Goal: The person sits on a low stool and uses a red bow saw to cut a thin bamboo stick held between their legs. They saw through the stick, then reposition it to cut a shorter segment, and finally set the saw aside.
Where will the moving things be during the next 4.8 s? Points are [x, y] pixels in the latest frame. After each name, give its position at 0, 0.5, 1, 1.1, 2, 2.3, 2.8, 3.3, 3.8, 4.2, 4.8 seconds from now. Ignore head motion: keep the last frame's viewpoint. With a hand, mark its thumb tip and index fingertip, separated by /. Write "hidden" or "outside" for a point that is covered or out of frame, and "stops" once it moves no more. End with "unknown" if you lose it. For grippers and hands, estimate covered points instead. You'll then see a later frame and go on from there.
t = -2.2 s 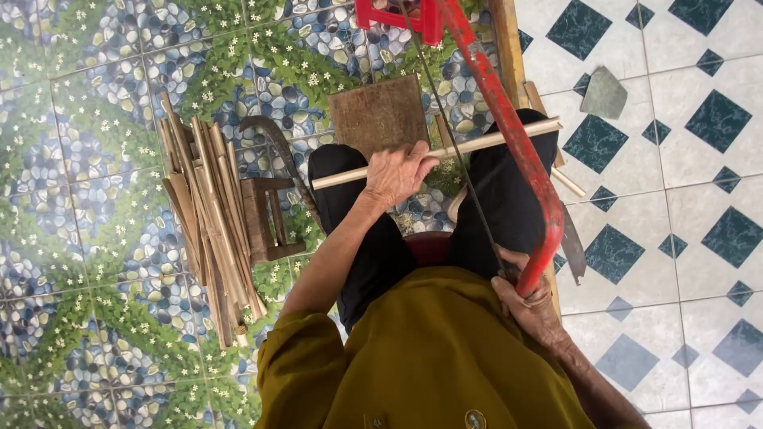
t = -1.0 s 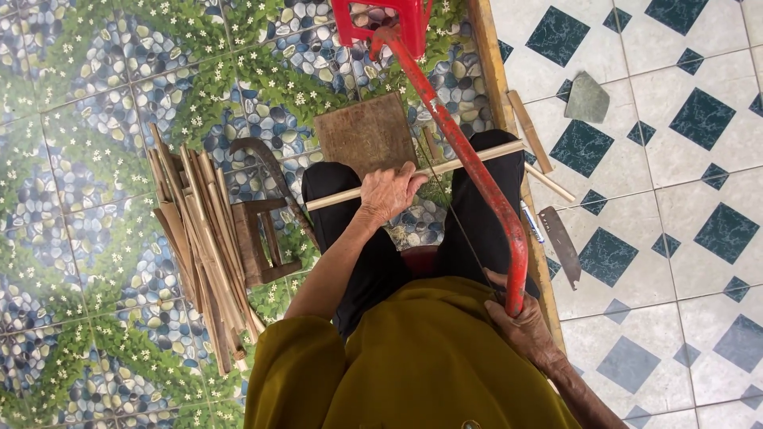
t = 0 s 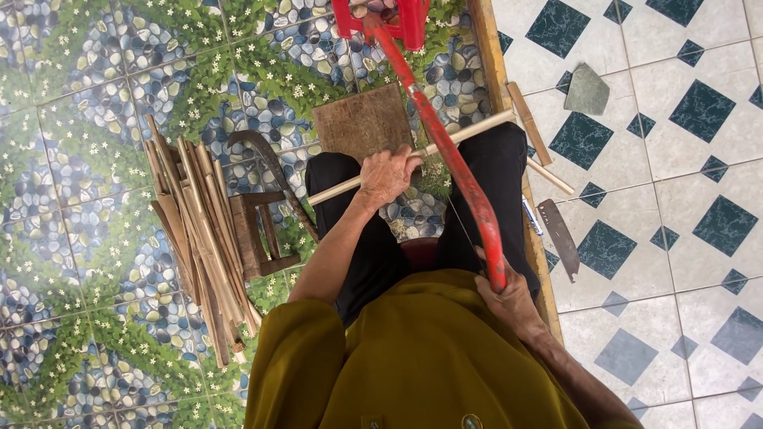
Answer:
red bow saw: [447, 144] [465, 150] [448, 144] [448, 147] [449, 135] [453, 145] [463, 147] [460, 132] [461, 130] [463, 131] [463, 118]
thin pale bamboo stick: [411, 157] [420, 169] [414, 160] [413, 162] [419, 170] [418, 168] [422, 171] [427, 179] stops
left hand: [421, 160]/[404, 161] [425, 171]/[410, 169] [422, 162]/[407, 164] [421, 163]/[406, 166] [426, 172]/[410, 174] [427, 171]/[410, 173] [427, 173]/[410, 175] [434, 182]/[418, 182] stops
right hand: [475, 281]/[478, 253] [487, 297]/[484, 270] [475, 277]/[475, 253] [476, 279]/[475, 252] [467, 270]/[467, 245] [474, 274]/[473, 248] [483, 280]/[479, 256] [472, 269]/[473, 243] [467, 252]/[466, 226] stops

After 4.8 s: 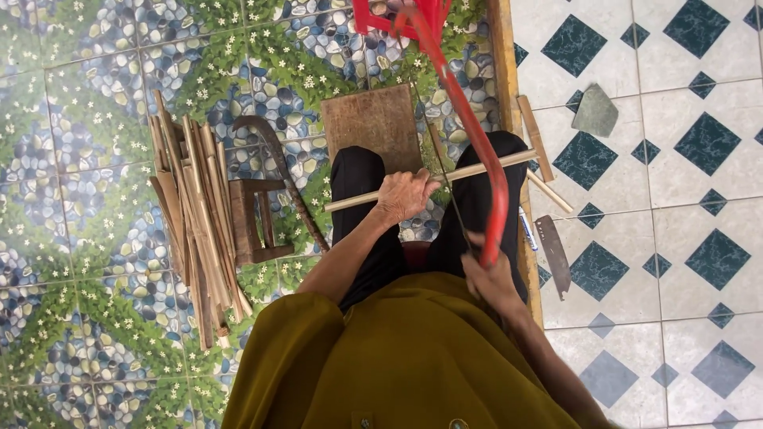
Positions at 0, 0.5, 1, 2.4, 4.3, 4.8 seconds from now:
red bow saw: [472, 125] [471, 129] [481, 125] [484, 136] [478, 139] [468, 105]
right hand: [465, 260]/[467, 234] [466, 262]/[467, 240] [467, 261]/[469, 236] [471, 275]/[474, 248] [470, 277]/[472, 255] [456, 229]/[456, 203]

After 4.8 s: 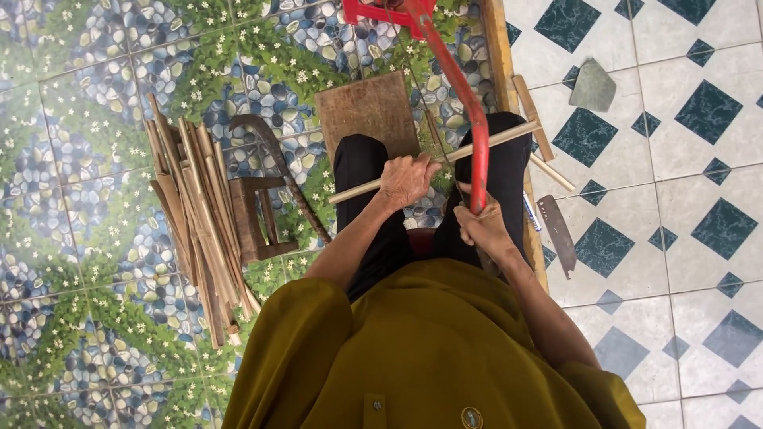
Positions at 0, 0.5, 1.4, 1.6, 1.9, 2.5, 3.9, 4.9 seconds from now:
red bow saw: [463, 89] [497, 154] [466, 99] [459, 84] [506, 167] [478, 112] [450, 79] [467, 95]
right hand: [458, 215]/[457, 189] [492, 298]/[497, 272] [466, 228]/[466, 202] [456, 218]/[455, 194] [486, 269]/[484, 240] [468, 245]/[466, 243] [448, 197]/[448, 174] [461, 231]/[459, 209]

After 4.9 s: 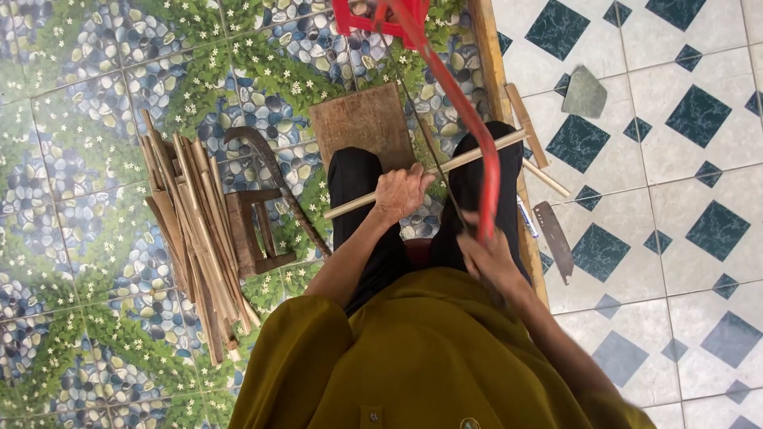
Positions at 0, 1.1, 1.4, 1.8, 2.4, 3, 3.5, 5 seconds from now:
red bow saw: [463, 107] [505, 178] [483, 155] [507, 181] [466, 126] [453, 106] [473, 148] [458, 125]
thin pale bamboo stick: [426, 174] [427, 173] [401, 155] [426, 175] [424, 172] [426, 169] [410, 159] [427, 171]
left hand: [433, 177]/[415, 179] [432, 173]/[414, 177] [407, 152]/[393, 164] [433, 175]/[415, 180] [431, 174]/[415, 176] [432, 170]/[416, 172] [415, 157]/[402, 163] [433, 174]/[417, 176]
right hand: [461, 242]/[458, 221] [511, 326]/[503, 302] [498, 304]/[493, 281] [515, 345]/[515, 318] [466, 259]/[466, 233] [458, 237]/[457, 213] [486, 290]/[485, 267] [468, 259]/[468, 232]

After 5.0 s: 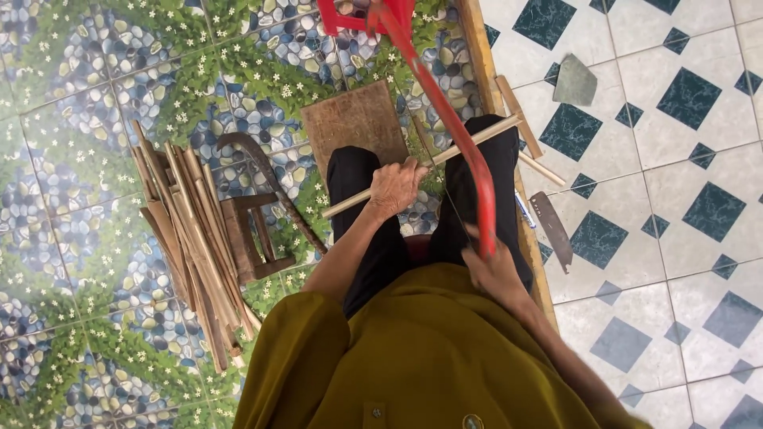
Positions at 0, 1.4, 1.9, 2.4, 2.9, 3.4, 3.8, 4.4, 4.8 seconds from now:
red bow saw: [449, 119] [465, 132] [449, 82] [475, 127] [485, 152] [444, 96] [472, 92] [448, 85] [459, 91]
thin pale bamboo stick: [421, 167] [423, 169] [422, 166] [427, 169] [424, 169] [420, 168] [433, 179] [420, 165] [421, 167]
left hand: [427, 170]/[411, 173] [429, 172]/[413, 173] [428, 170]/[411, 173] [432, 173]/[415, 176] [429, 171]/[413, 173] [427, 172]/[412, 174] [438, 182]/[423, 179] [425, 170]/[408, 170] [426, 173]/[410, 172]
right hand: [465, 253]/[464, 227] [474, 266]/[472, 240] [446, 211]/[444, 187] [474, 266]/[475, 239] [492, 296]/[490, 267] [452, 224]/[451, 199] [454, 230]/[456, 227] [446, 221]/[445, 195] [450, 226]/[448, 203]

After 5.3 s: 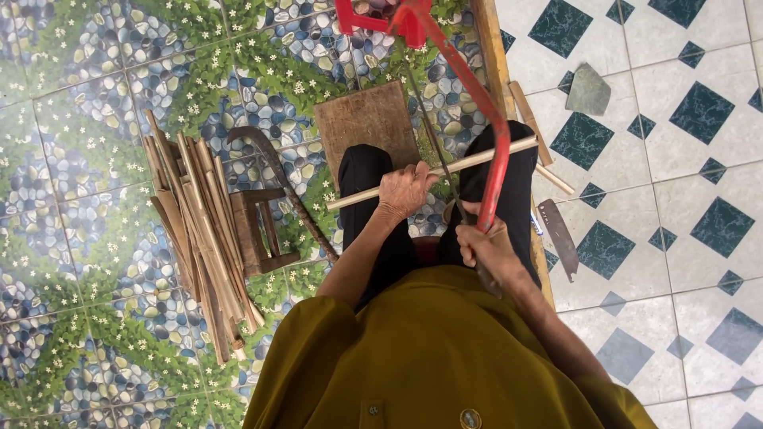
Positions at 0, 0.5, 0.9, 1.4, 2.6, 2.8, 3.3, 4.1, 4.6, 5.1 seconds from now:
red bow saw: [479, 95] [484, 128] [497, 146] [492, 153] [481, 148] [472, 131] [474, 128] [463, 95] [465, 91] [486, 86]
right hand: [460, 231]/[459, 206] [480, 268]/[478, 249] [501, 295]/[499, 274] [502, 303]/[498, 278] [492, 283]/[495, 257] [486, 273]/[486, 247] [488, 270]/[487, 243] [470, 233]/[466, 210] [463, 223]/[459, 199] [467, 222]/[463, 194]

